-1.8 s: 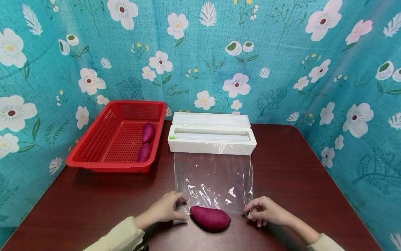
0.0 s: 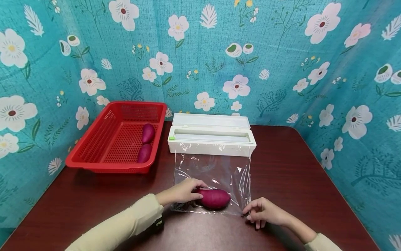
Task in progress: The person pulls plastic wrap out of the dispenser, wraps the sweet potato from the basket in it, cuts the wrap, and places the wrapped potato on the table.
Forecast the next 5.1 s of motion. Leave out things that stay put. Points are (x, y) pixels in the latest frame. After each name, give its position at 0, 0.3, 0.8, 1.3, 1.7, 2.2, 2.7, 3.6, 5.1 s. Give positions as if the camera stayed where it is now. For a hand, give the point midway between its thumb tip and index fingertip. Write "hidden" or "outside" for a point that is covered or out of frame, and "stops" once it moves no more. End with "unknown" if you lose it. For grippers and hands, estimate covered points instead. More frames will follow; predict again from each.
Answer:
purple sweet potato: (212, 199) (212, 199) (212, 199) (212, 199) (212, 199) (211, 193) (211, 193) (210, 188) (211, 182)
sheet of clear plastic wrap: (212, 178) (211, 179) (211, 179) (211, 179) (211, 177) (211, 175) (212, 175) (212, 171) (211, 170)
left hand: (209, 192) (209, 193) (188, 214) (179, 214) (178, 211) (184, 200) (188, 202) (187, 195) (195, 184)
right hand: (249, 217) (248, 216) (249, 215) (250, 211) (249, 208) (251, 203) (250, 204) (249, 197) (241, 184)

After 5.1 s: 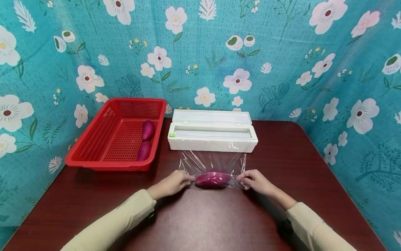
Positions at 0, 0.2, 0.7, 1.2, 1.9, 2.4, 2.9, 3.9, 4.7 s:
purple sweet potato: (212, 179) (212, 177) (212, 176) (213, 172) (213, 164) (214, 160) (213, 154) stops
sheet of clear plastic wrap: (212, 167) (212, 165) (212, 165) (213, 162) (213, 159) (214, 156) (213, 152) stops
left hand: (196, 182) (199, 184) (197, 183) (199, 176) (198, 165) (206, 157) (206, 156) (205, 149) (206, 152)
right hand: (243, 181) (239, 181) (233, 183) (236, 176) (232, 165) (230, 161) (229, 152) (225, 151) (224, 155)

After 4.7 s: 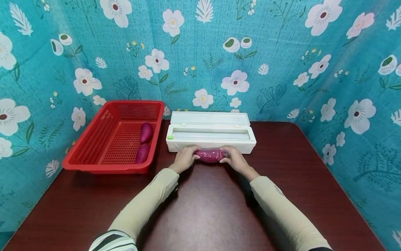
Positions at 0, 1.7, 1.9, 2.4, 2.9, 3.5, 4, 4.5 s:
sheet of clear plastic wrap: (210, 154) (207, 160) (206, 161) (201, 159) stops
right hand: (222, 156) (225, 155) (225, 154) (216, 141) (199, 138) (188, 138) (178, 135) (173, 136)

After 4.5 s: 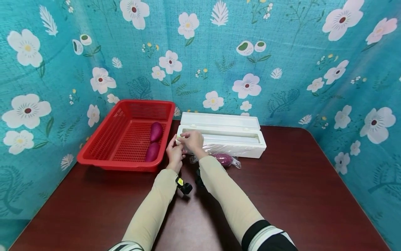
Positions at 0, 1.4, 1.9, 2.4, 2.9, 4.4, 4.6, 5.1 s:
green slide cutter: (180, 137) (184, 136) (191, 139) (200, 140) (222, 142) (250, 143) (256, 143) (261, 145)
right hand: (183, 136) (187, 138) (194, 139) (205, 140) (225, 141) (253, 143) (260, 144) (267, 144)

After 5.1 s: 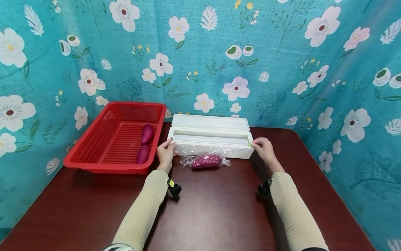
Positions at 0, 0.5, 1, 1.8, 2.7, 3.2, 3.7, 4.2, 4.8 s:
left hand: (177, 140) (178, 138) (176, 142) (181, 146) (193, 157) (196, 165) (201, 166) (200, 161) (202, 160)
right hand: (256, 144) (255, 142) (255, 139) (246, 154) (241, 152) (232, 158) (225, 162) (224, 161) (218, 162)

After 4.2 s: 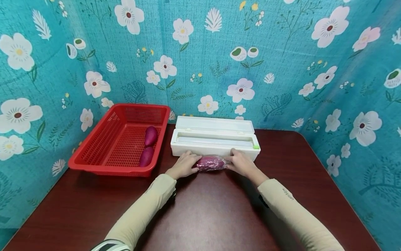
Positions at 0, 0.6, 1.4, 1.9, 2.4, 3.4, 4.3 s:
purple sweet potato: (211, 163) (211, 166) (211, 164) (226, 161) (250, 150) (277, 161) (280, 165)
sheet of clear plastic wrap: (211, 163) (211, 166) (211, 164) (225, 161) (250, 150) (277, 163) (280, 166)
left hand: (204, 163) (206, 163) (200, 156) (196, 154) (197, 159) (198, 164) (197, 165)
right hand: (228, 164) (222, 165) (226, 164) (242, 162) (267, 156) (290, 171) (293, 172)

